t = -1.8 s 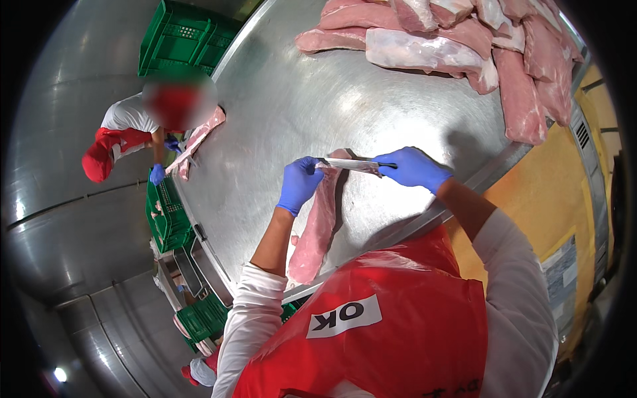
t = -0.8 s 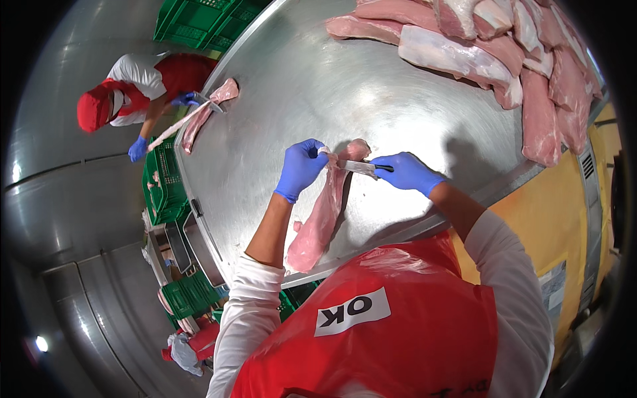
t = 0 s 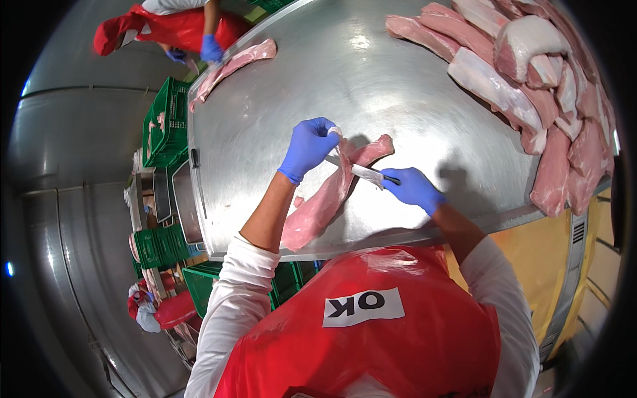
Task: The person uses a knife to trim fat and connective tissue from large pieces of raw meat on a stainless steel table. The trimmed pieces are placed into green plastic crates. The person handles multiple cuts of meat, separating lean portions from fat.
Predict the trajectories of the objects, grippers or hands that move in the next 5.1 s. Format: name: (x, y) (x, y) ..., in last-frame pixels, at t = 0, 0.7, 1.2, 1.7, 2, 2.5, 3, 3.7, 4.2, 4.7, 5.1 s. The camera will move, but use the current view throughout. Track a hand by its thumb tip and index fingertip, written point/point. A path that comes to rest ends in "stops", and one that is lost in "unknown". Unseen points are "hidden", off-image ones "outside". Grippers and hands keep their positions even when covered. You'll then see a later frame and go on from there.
black-handled knife: (370, 175) (345, 175) (344, 183) (333, 193) (327, 205) (309, 215) (343, 198) (446, 211) (467, 204) (383, 202) (365, 170)
long lean pork loin: (333, 196) (333, 196) (333, 196) (333, 196) (333, 196) (333, 196) (333, 196) (350, 182) (359, 181) (363, 183) (368, 178)
thin fatty meat strip: (342, 149) (324, 154) (313, 161) (294, 178) (260, 200) (132, 277) hidden hidden hidden hidden hidden
left hand: (336, 133)/(336, 134) (320, 134)/(322, 136) (307, 139)/(312, 140) (290, 146)/(294, 149) (245, 173)/(253, 172) (103, 284)/(104, 276) (213, 289)/(208, 288) (338, 199)/(337, 186) (328, 183)/(335, 185) (339, 223)/(321, 206) (362, 201)/(348, 178)
right hand: (383, 182)/(380, 180) (357, 180)/(356, 176) (353, 186)/(354, 183) (346, 197)/(346, 194) (335, 212)/(334, 207) (325, 223)/(323, 217) (357, 214)/(358, 207) (447, 230)/(448, 225) (464, 229)/(467, 221) (403, 229)/(395, 206) (382, 195)/(374, 173)

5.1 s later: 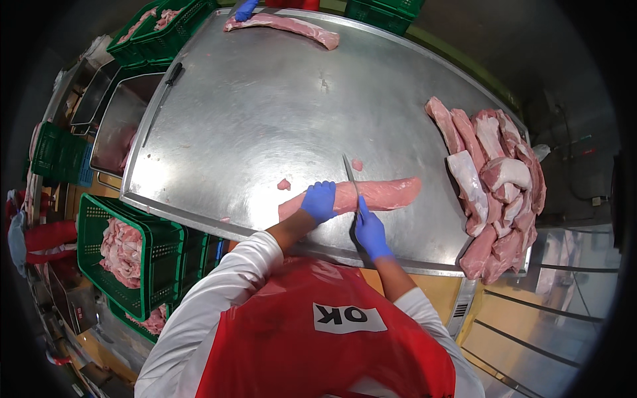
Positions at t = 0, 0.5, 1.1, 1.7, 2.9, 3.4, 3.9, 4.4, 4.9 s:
black-handled knife: (354, 189) (358, 209) (367, 230) (381, 217) (422, 258) (406, 226) (418, 251) (430, 255) (374, 191)
pork loin half: hidden hidden (317, 186) (102, 117) hidden hidden hidden hidden hidden
pork loin half: hidden hidden (383, 190) (383, 190) (362, 210) (109, 113) hidden hidden hidden
small meat scrap: (284, 184) (284, 184) (284, 184) (284, 184) (284, 184) (284, 184) (284, 175) (251, 188) (214, 203)
left hand: (333, 214)/(330, 188) (332, 204)/(333, 190) (325, 189)/(310, 175) (94, 129)/(107, 126) (368, 207)/(364, 204) (132, 131)/(151, 131) (284, 186)/(282, 183) (353, 177)/(360, 164) (217, 203)/(217, 200)
right hand: (358, 216)/(361, 196) (360, 233)/(362, 212) (379, 254)/(378, 235) (388, 247)/(392, 228) (410, 279)/(421, 266) (402, 246)/(412, 230) (403, 278)/(413, 264) (414, 281)/(424, 269) (384, 212)/(383, 195)

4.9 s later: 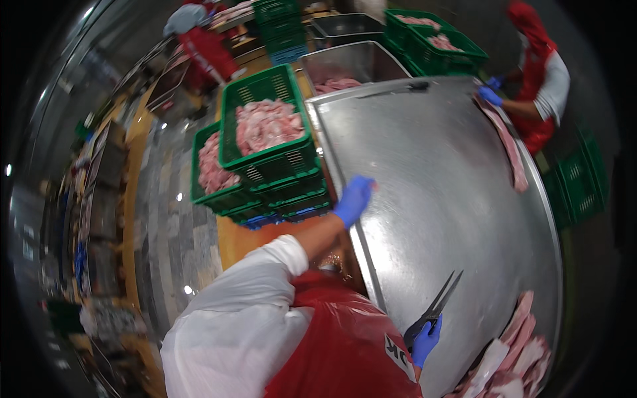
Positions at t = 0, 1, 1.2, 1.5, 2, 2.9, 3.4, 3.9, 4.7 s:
black-handled knife: (443, 303) (413, 302) (419, 322) (428, 347) (451, 351) stops
large thick pork loin: hidden hidden hidden outside outside outside outside outside (422, 262)
left hand: (370, 188)/(372, 187) (277, 241)/(271, 245) (290, 225)/(285, 228) (307, 211)/(302, 213) (331, 232)/(326, 233) (318, 244)/(314, 244) (305, 239)/(302, 238) (305, 241)/(302, 239) (274, 247)/(269, 252)
right hand: (428, 324)/(441, 314) (399, 319)/(414, 319) (400, 332)/(413, 333) (409, 349)/(421, 355) (479, 396)/outside outside outside outside (438, 323)/(448, 318)

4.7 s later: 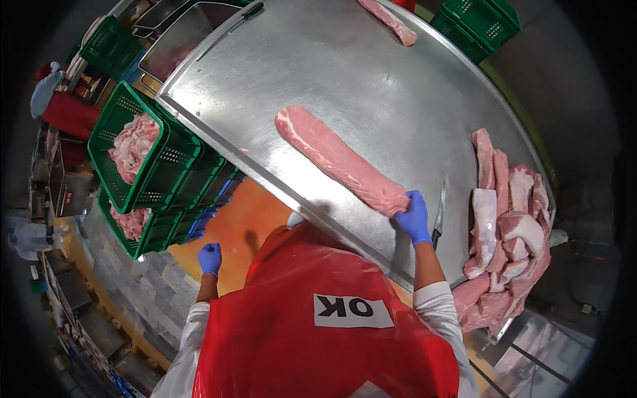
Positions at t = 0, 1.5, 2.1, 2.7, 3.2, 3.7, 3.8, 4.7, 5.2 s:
black-handled knife: (439, 217) (444, 207) (405, 132) (322, 113) (304, 112) (312, 113) (309, 114) (302, 126) (301, 124)
left hand: (217, 243)/(217, 249) (283, 147)/(264, 148) (286, 135)/(288, 133) (300, 153)/(301, 140) (296, 166)/(301, 147) (295, 167)/(300, 149) (294, 167)/(299, 150) (277, 140)/(279, 123) (277, 139)/(279, 132)
right hand: (404, 207)/(411, 196) (445, 228)/(448, 224) (408, 146)/(408, 140) (343, 116)/(337, 111) (323, 110)/(315, 112) (332, 112)/(322, 113) (327, 114)/(317, 116) (317, 128)/(312, 130) (317, 126)/(311, 130)

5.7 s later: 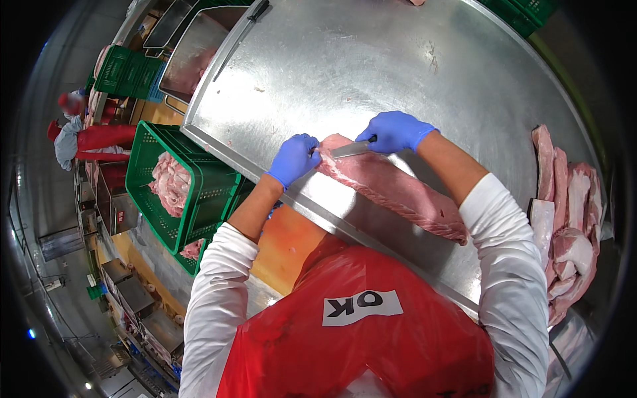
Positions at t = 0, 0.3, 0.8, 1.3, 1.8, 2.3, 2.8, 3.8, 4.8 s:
black-handled knife: (354, 148) (352, 153) (361, 158) (362, 151) (361, 152) (369, 160) (389, 169) (380, 175) (415, 188)
long ragged meat strip: hidden hidden hidden hidden hidden (333, 165) (333, 166) (338, 174) (346, 188)
left hand: (316, 155)/(316, 149) (312, 152)/(309, 150) (311, 146)/(307, 145) (310, 141)/(306, 140) (310, 136)/(307, 134) (301, 139)/(299, 140) (295, 137)/(295, 140) (293, 140)/(292, 140) (269, 156)/(270, 156)
right hand: (369, 147)/(365, 150) (369, 152)/(358, 155) (378, 158)/(366, 154) (377, 147)/(365, 148) (371, 149)/(359, 152) (385, 154)/(372, 154) (407, 162)/(394, 160) (397, 177)/(383, 170) (430, 187)/(417, 183)

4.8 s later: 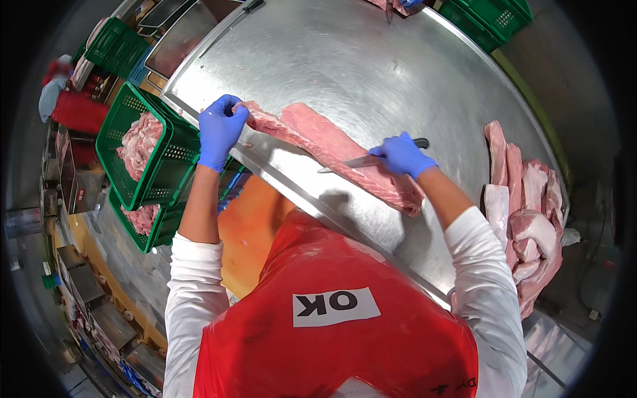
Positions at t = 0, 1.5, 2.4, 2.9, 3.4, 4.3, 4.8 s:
black-handled knife: (368, 160) (382, 180) (398, 200) (408, 205) (389, 205) (402, 220) (438, 229)
long ragged meat strip: (304, 144) (309, 144) (317, 146) (342, 145) (400, 140) (458, 171) (453, 169)
left hand: (241, 105)/(241, 107) (213, 86)/(215, 85) (209, 60)/(211, 58) (254, 19)/(255, 17) outside unknown
right hand: (382, 159)/(370, 156) (399, 182)/(388, 178) (411, 198)/(400, 199) (420, 205)/(411, 200) (397, 205)/(397, 203) (411, 222)/(411, 218) (443, 243)/(443, 242)

